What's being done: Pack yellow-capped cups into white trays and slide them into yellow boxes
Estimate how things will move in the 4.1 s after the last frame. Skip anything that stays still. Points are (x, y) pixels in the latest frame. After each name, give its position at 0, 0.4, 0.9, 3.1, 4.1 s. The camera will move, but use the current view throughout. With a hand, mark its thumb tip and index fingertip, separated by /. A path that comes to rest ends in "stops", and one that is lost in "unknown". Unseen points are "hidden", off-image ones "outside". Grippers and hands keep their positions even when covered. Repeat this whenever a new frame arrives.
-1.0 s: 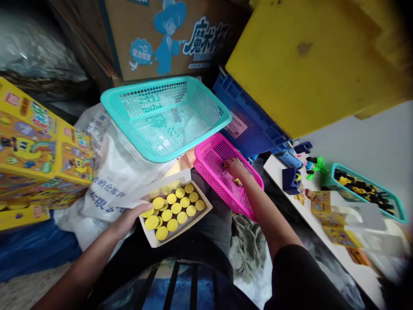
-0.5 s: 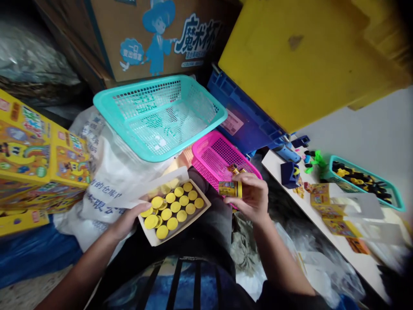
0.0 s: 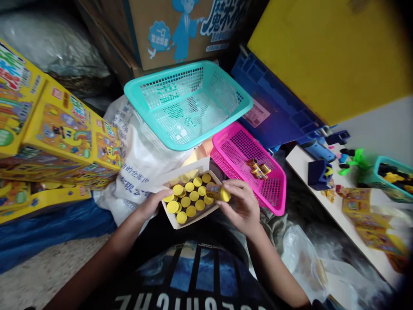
yellow-capped cup: hidden hidden hidden (261, 160) (207, 176)
right hand: (218, 200)/(220, 189) (191, 189)/(184, 185) (256, 159)/(252, 155) (256, 167)/(256, 158) (252, 165)/(255, 162)

